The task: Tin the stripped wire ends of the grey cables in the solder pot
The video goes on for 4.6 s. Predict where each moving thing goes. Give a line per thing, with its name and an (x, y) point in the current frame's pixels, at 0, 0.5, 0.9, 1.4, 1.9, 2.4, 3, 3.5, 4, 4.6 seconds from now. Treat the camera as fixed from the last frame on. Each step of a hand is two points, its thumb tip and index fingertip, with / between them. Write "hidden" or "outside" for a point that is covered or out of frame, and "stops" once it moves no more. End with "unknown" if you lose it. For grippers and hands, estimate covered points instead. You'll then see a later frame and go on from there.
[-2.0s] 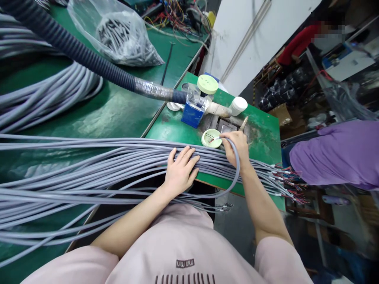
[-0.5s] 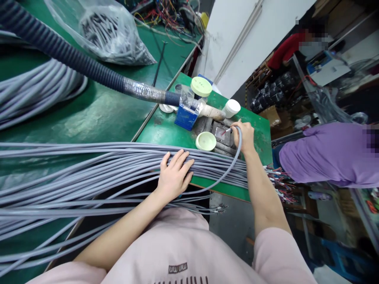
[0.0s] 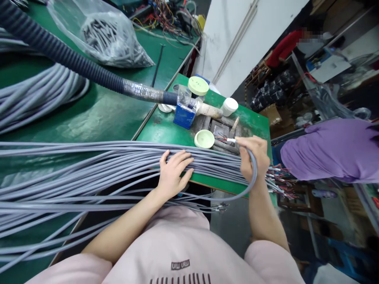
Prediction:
grey cable with stripped ends: (251, 184) (216, 204) (220, 196) (216, 200) (217, 203) (218, 200) stops
left hand: (192, 169)/(195, 161) (211, 181)/(216, 182) (215, 184)/(214, 191) (219, 184)/(204, 191) (216, 179)/(213, 177) (218, 175)/(213, 174) (216, 174)/(211, 174) (215, 173)/(211, 175) (216, 174)/(211, 176) (218, 174)/(213, 176)
right hand: (241, 148)/(235, 142) (220, 199)/(215, 194) (213, 193)/(208, 193) (209, 197)/(206, 201) (216, 193)/(211, 196) (219, 194)/(213, 198) (219, 192)/(213, 196) (219, 192)/(213, 196) (218, 195)/(215, 185) (218, 177)/(216, 174)

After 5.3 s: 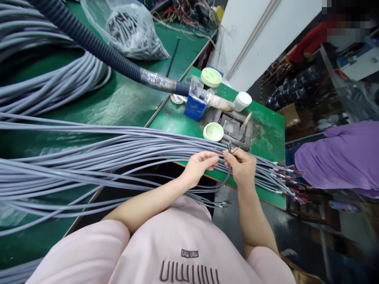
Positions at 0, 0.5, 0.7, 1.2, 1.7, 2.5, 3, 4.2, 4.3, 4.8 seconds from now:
grey cable with stripped ends: (226, 179) (224, 175) (223, 174) (228, 173) (228, 172) (237, 169) (237, 168) (223, 182) (222, 182) (218, 184)
left hand: (220, 158)/(218, 158) (214, 149)/(211, 151) (214, 150)/(211, 152) (199, 151)/(200, 145) (199, 155)/(201, 149) (199, 155)/(202, 149) (199, 156)/(203, 149) (205, 158)/(205, 148) (208, 159)/(208, 150) (217, 157)/(211, 160)
right hand: (224, 152)/(223, 158) (216, 150)/(217, 155) (217, 149)/(218, 154) (219, 132)/(226, 139) (213, 132)/(217, 137) (238, 124)/(243, 129) (234, 126)/(238, 130) (213, 159)/(217, 169) (212, 161)/(217, 171) (209, 164)/(214, 172)

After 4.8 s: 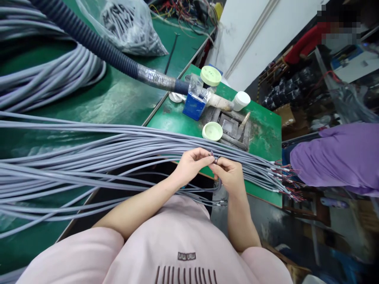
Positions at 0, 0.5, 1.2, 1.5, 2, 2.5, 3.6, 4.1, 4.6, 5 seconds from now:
left hand: (217, 157)/(211, 160) (215, 157)/(210, 161) (213, 157)/(208, 161) (213, 158)/(208, 161) (213, 157)/(208, 159) (214, 158)/(210, 161) (215, 161)/(211, 163) (215, 159)/(211, 161) (217, 161)/(215, 162) (219, 161)/(219, 162)
right hand: (209, 164)/(214, 172) (209, 165)/(211, 170) (208, 163)/(210, 171) (209, 163)/(210, 170) (213, 160)/(211, 161) (213, 162)/(214, 163) (217, 159)/(218, 165) (217, 159)/(217, 163) (218, 154)/(219, 158) (218, 148)/(219, 153)

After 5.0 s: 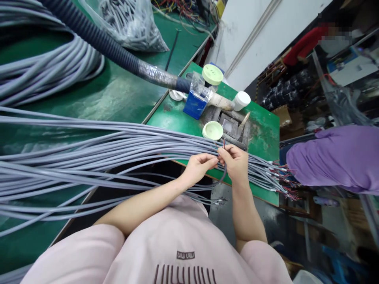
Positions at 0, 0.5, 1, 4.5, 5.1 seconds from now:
grey cable with stripped ends: (223, 178) (235, 173) (232, 172) (242, 184) (228, 191)
left hand: (220, 161)/(219, 161) (199, 150)/(201, 145) (200, 151)/(202, 145) (171, 186)/(168, 174) (215, 165)/(214, 160)
right hand: (219, 148)/(220, 153) (220, 130)/(223, 134) (215, 131)/(217, 134) (228, 160)/(230, 167) (218, 175)/(222, 183)

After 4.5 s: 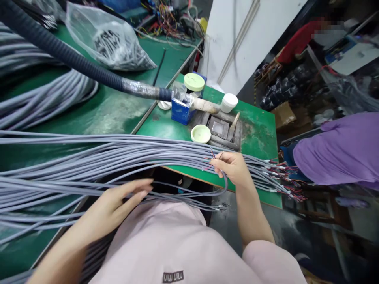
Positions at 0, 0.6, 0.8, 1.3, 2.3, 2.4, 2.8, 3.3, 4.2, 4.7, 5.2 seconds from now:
grey cable with stripped ends: (226, 185) (211, 193) (207, 194) (204, 192) (211, 180) (213, 178) (215, 179) (218, 174) (226, 172) (237, 174) hidden
left hand: (151, 190)/(152, 179) (194, 167)/(196, 162) (193, 171)/(195, 170) (190, 177)/(193, 178) (196, 153)/(196, 154) (191, 153)/(190, 147) (188, 157)/(189, 149) (187, 157)/(188, 149) (187, 157)/(189, 149) (187, 158)/(190, 149) (205, 175)/(207, 170)
right hand: (210, 161)/(215, 168) (201, 177)/(206, 185) (196, 178)/(204, 188) (195, 193)/(188, 179) (209, 148)/(208, 150) (208, 140)/(209, 142) (200, 134)/(204, 138) (210, 128)/(213, 132) (221, 128)/(224, 131) (257, 142)/(261, 143) (243, 226)/(246, 232)

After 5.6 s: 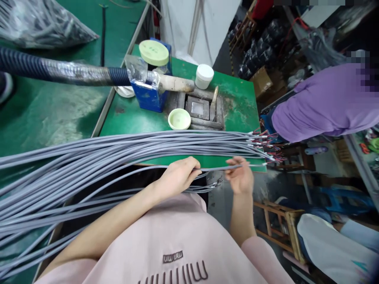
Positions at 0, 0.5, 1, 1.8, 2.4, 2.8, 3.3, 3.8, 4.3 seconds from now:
grey cable with stripped ends: (210, 169) (199, 173) (197, 171) (193, 173) (203, 162) (204, 159) (212, 152) stops
left hand: (200, 170)/(198, 171) (197, 164)/(196, 166) (183, 155)/(181, 158) (187, 156)/(185, 160) (176, 152)/(179, 144) (179, 154)/(180, 147) (178, 153)/(180, 147) stops
right hand: (245, 163)/(234, 162) (199, 180)/(194, 182) (196, 175)/(192, 177) (193, 156)/(189, 155) (183, 117)/(188, 123) (180, 119)/(186, 125) (198, 109)/(200, 114) (203, 106)/(205, 109) (203, 107)/(205, 110)

